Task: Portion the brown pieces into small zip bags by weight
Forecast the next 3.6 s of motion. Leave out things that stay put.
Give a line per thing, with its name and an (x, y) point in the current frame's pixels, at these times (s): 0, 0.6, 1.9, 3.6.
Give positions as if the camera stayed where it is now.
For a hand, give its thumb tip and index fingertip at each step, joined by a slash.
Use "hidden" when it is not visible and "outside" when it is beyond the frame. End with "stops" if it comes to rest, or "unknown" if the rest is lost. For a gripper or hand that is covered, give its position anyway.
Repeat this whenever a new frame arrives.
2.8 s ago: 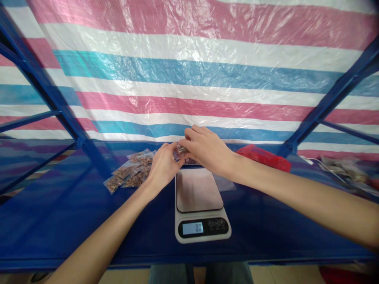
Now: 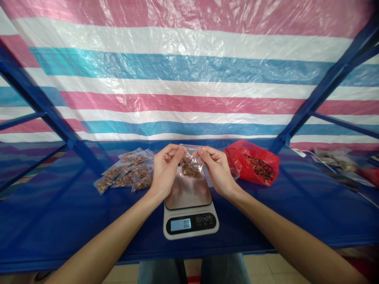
small clear zip bag of brown pieces: (191, 163) (191, 166) (136, 156) hidden
left hand: (187, 147)/(187, 152) (195, 155)/(190, 158) (141, 148)/(139, 144) (160, 158)/(168, 160)
right hand: (197, 149)/(196, 159) (194, 155)/(196, 163) (253, 161)/(239, 156) (255, 171)/(260, 166)

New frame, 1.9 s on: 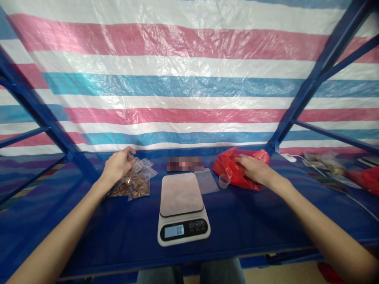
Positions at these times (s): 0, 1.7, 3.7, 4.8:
pinch of brown pieces: hidden (247, 173) hidden (223, 179)
left hand: (138, 158)/(137, 155) (156, 167)/(164, 169) (154, 169)/(163, 172) (155, 168)/(162, 172)
right hand: (244, 167)/(232, 163) (245, 177)/(250, 172) (233, 163)/(224, 166) (220, 180)/(220, 185)

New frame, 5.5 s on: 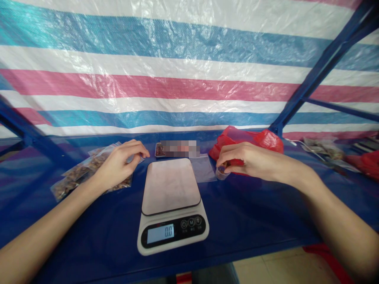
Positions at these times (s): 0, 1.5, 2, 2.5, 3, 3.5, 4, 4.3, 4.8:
left hand: (140, 154)/(148, 160) (137, 151)/(144, 163) (137, 152)/(144, 163) (130, 148)/(138, 158) (132, 149)/(139, 159) (134, 149)/(140, 160) stops
right hand: (222, 171)/(221, 176) (234, 148)/(221, 147) (227, 147)/(223, 147) (230, 148)/(227, 149) (229, 138)/(226, 141) (236, 128)/(234, 130) (220, 172)/(220, 175) (220, 168)/(219, 165) (222, 181)/(214, 167)

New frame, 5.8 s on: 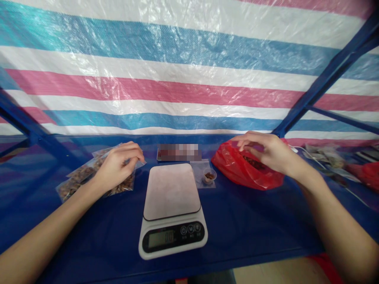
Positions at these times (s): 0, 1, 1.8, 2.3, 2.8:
right hand: (242, 148)/(238, 149) (235, 158)/(225, 160) (241, 142)/(238, 146) (210, 175)/(207, 179) unknown

